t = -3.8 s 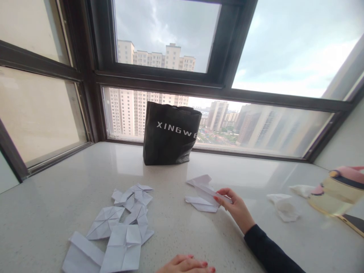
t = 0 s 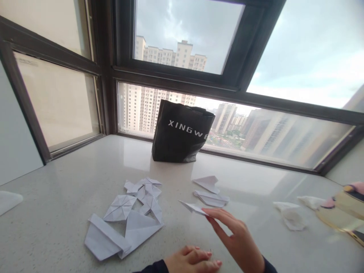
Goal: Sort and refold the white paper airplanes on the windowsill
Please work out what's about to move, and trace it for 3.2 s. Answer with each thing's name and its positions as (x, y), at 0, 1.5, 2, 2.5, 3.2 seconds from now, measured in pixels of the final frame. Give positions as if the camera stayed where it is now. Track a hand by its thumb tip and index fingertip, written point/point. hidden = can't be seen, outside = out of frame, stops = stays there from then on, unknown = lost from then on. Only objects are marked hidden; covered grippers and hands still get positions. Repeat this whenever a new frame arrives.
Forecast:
square folded white paper: (195, 209) (221, 227) stops
white origami with star-shaped creases: (121, 207) (186, 206) (215, 226) (217, 225) (213, 222)
right hand: (210, 220)/(201, 215) (193, 199)/(193, 205) (220, 219)/(221, 218) (223, 222)/(219, 218) (216, 235)/(212, 230)

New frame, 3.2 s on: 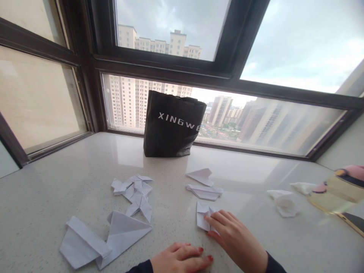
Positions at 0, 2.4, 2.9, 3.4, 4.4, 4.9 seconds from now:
right hand: (209, 228)/(205, 224) (210, 178)/(208, 165) (209, 182)/(209, 173) (210, 175)/(208, 173) (220, 198)/(220, 195) (145, 213)/(141, 198)

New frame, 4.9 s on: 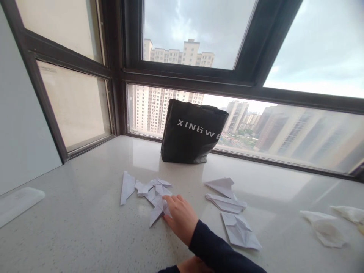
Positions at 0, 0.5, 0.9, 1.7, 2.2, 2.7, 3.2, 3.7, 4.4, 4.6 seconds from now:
white origami with two pointed wings: (159, 209) (216, 233) (271, 272) outside stops
square folded white paper: (156, 195) (156, 195) (156, 195) (156, 195) (156, 195) (220, 181) (240, 222) (240, 228) stops
left hand: (212, 260)/(227, 266) outside outside outside outside/(229, 269) unknown
right hand: (167, 218)/(162, 202) (218, 224)/(211, 209) (269, 264)/(253, 234) (217, 245)/(210, 233) (160, 206)/(162, 206) (236, 192)/(228, 188) (259, 231)/(252, 227) (252, 243)/(252, 246) (260, 231)/(255, 232) (251, 229)/(240, 216)

